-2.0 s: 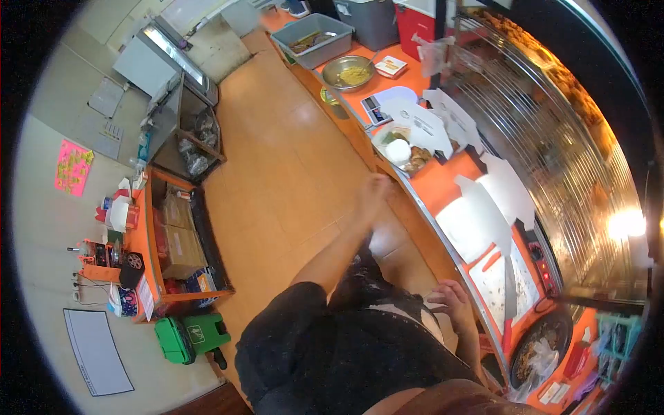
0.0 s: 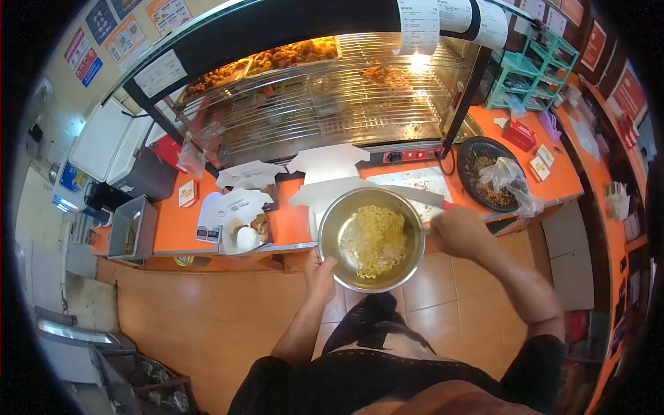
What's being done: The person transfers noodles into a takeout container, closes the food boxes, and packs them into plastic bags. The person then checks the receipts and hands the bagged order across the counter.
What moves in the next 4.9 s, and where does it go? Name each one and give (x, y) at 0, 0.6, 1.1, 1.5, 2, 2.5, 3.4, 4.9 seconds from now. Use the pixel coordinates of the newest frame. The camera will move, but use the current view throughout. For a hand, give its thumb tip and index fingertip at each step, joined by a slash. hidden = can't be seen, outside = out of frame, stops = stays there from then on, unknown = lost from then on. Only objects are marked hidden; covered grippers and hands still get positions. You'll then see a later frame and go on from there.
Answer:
steel mixing bowl: (370, 240) (464, 199) (499, 201) (539, 175) (553, 159) (555, 148) (551, 149) (570, 138)
metal fork: hidden (480, 200) (500, 199) (521, 204) (528, 208) (541, 194) (515, 181) (530, 173)
portion of yellow noodles: (378, 240) (454, 202) (479, 205) (507, 186) (507, 182) (508, 181) stops
red and white takeout box: (519, 135) (519, 135) (519, 135) (519, 135) (519, 135) (513, 142) (506, 164) (506, 164)
small white box with yellow lettering: (538, 168) (538, 168) (538, 168) (538, 168) (541, 195) (546, 183) stops
left hand: (334, 260)/(332, 249) (428, 233)/(424, 218) (462, 236)/(455, 226) (483, 220)/(474, 206) (505, 216)/(489, 206) (521, 212)/(502, 204) (521, 194)/(517, 187) (535, 181)/(539, 184)
right hand: (435, 231)/(440, 230) (504, 196)/(507, 196) (530, 188)/(534, 192) (561, 169)/(555, 164) (550, 202)/(550, 186) (527, 151)/(527, 141) (528, 169)/(525, 161) (544, 170)/(540, 168)

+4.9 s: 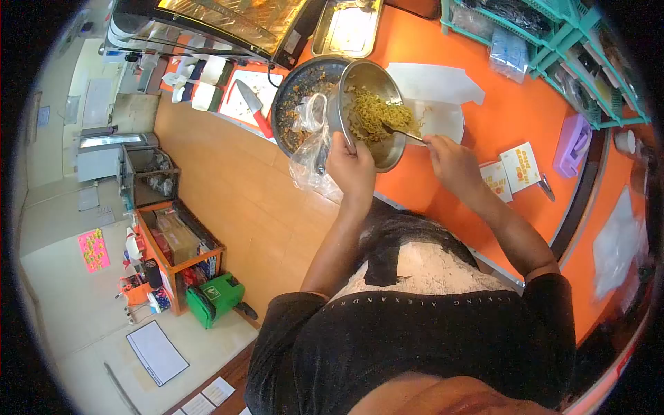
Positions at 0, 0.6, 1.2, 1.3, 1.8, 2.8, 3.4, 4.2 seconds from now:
steel mixing bowl: (371, 115) (366, 109) (378, 106) (374, 105) (374, 106) (357, 107) (286, 196) (322, 146)
metal fork: (405, 133) (418, 128) (426, 132) (427, 123) (407, 124) (444, 136) (316, 210) (324, 153)
portion of yellow noodles: (376, 115) (391, 117) (413, 120) stops
left hand: (356, 141)/(353, 149) (366, 143)/(364, 148) (375, 148)/(373, 155) (370, 146)/(369, 152) (369, 146)/(367, 153) (351, 147)/(347, 158) (262, 233)/(256, 223) (285, 182)/(287, 182)
right hand: (432, 148)/(429, 140) (439, 144)/(436, 135) (443, 139)/(440, 133) (449, 141)/(445, 136) (436, 138)/(432, 133) (461, 152)/(459, 147) (340, 208)/(343, 194) (331, 154)/(334, 150)

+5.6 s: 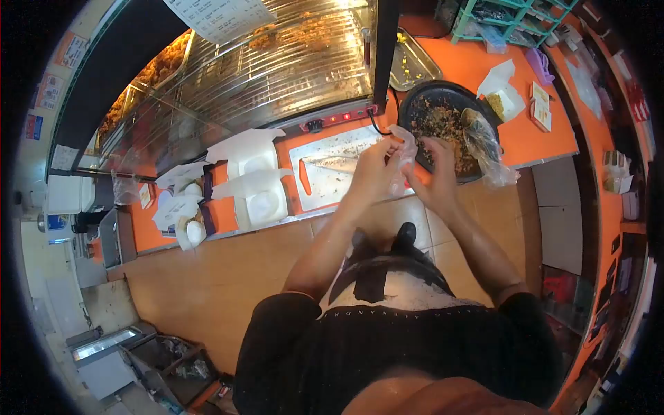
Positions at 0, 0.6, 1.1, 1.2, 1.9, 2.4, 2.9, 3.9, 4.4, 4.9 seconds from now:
plastic-wrapped pestle: (482, 143) (482, 143) (482, 143) (482, 143) (482, 143) (482, 143) (482, 143) (482, 143) (482, 143) (485, 130)
fried chicken piece: hidden hidden hidden hidden hidden hidden hidden hidden (328, 107) (451, 141)
clear plastic glove: (399, 158) (379, 138) (364, 143) (357, 149) (374, 169) (373, 177) (338, 201) (327, 71) (318, 140) (422, 143)
left hand: (401, 151)/(399, 147) (362, 155)/(363, 133) (342, 171)/(355, 142) (347, 174)/(367, 144) (375, 182)/(383, 158) (371, 186)/(372, 168) (289, 185)/(289, 168) (336, 58)/(333, 55) (331, 97)/(328, 94) (451, 124)/(443, 116)
right hand: (415, 161)/(424, 144) (397, 181)/(401, 172) (410, 180)/(414, 178) (411, 187)/(415, 187) (419, 207)/(423, 204) (399, 192)/(401, 185) (359, 258)/(351, 251) (420, 247)/(419, 244) (497, 154)/(510, 148) (488, 130)/(480, 135)

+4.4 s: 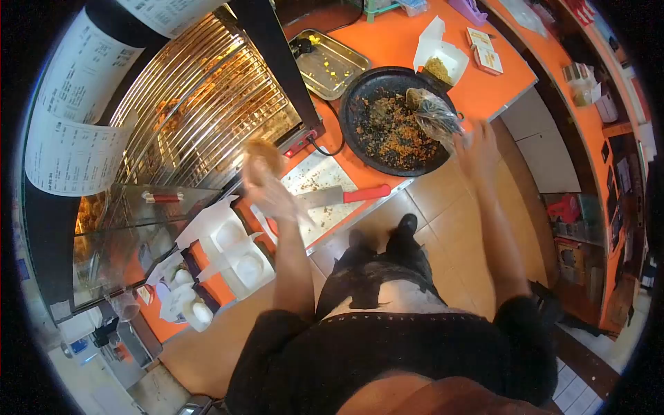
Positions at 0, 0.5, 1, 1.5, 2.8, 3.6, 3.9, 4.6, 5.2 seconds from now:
plastic-wrapped pestle: (436, 116) (435, 109) (437, 116) (411, 134) (432, 101) (428, 125) stops
fried chicken piece: (264, 158) (405, 131) (394, 136) (394, 136) (406, 128) (433, 59) (450, 62) stops
clear plastic glove: (270, 193) (381, 137) (353, 220) (329, 265) (392, 141) (435, 57) (455, 72) (338, 232) (320, 172)
left hand: (257, 157)/(254, 152) (397, 119)/(386, 112) (346, 192)/(342, 189) (317, 241)/(313, 235) (417, 150)/(420, 123) (459, 47)/(454, 46) (468, 61)/(463, 55) (320, 222)/(327, 208) (186, 223)/(169, 231)
right hand: (458, 133)/(470, 121) (439, 106)/(432, 114) (445, 123)/(437, 111) (422, 139)/(427, 121) (441, 123)/(447, 101) (494, 105)/(485, 95) (504, 90)/(499, 77) (346, 231)/(341, 228) (311, 159)/(310, 154)

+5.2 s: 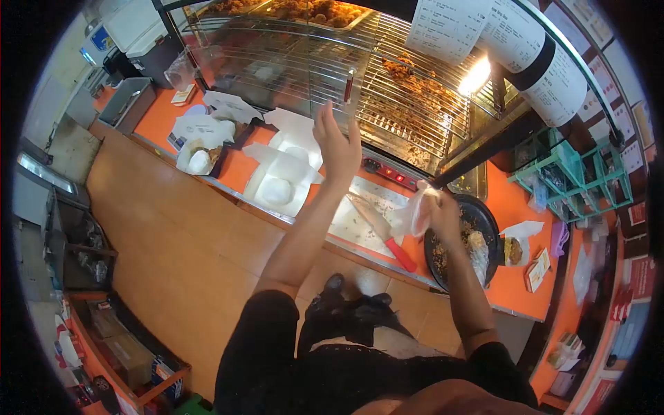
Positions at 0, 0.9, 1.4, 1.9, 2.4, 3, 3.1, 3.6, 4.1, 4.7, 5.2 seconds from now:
long printed receipt: (446, 28) (446, 28) (446, 63) (448, 73) (541, 257) (545, 301) (520, 303) (519, 299) (526, 305) stops
clear plastic glove: (417, 212) (467, 161) (460, 165) (460, 165) (460, 165) (460, 165) (460, 165) hidden hidden hidden hidden
left hand: (351, 119)/(335, 104) (420, 96)/(405, 81) (427, 83)/(415, 55) (431, 98)/(415, 64) (560, 217)/(558, 180) (547, 291)/(548, 281) (521, 290)/(520, 283) (521, 290)/(523, 280) (536, 288)/(538, 266) (515, 310)/(512, 303) unknown
right hand: (428, 200)/(428, 197) (472, 168)/(475, 154) (477, 185)/(489, 173) (468, 71)/(457, 67) (547, 262)/(539, 249) (541, 304)/(538, 299) (518, 304)/(516, 302) (515, 304)/(513, 303) (527, 302)/(529, 299) (579, 207)/(577, 203) unknown

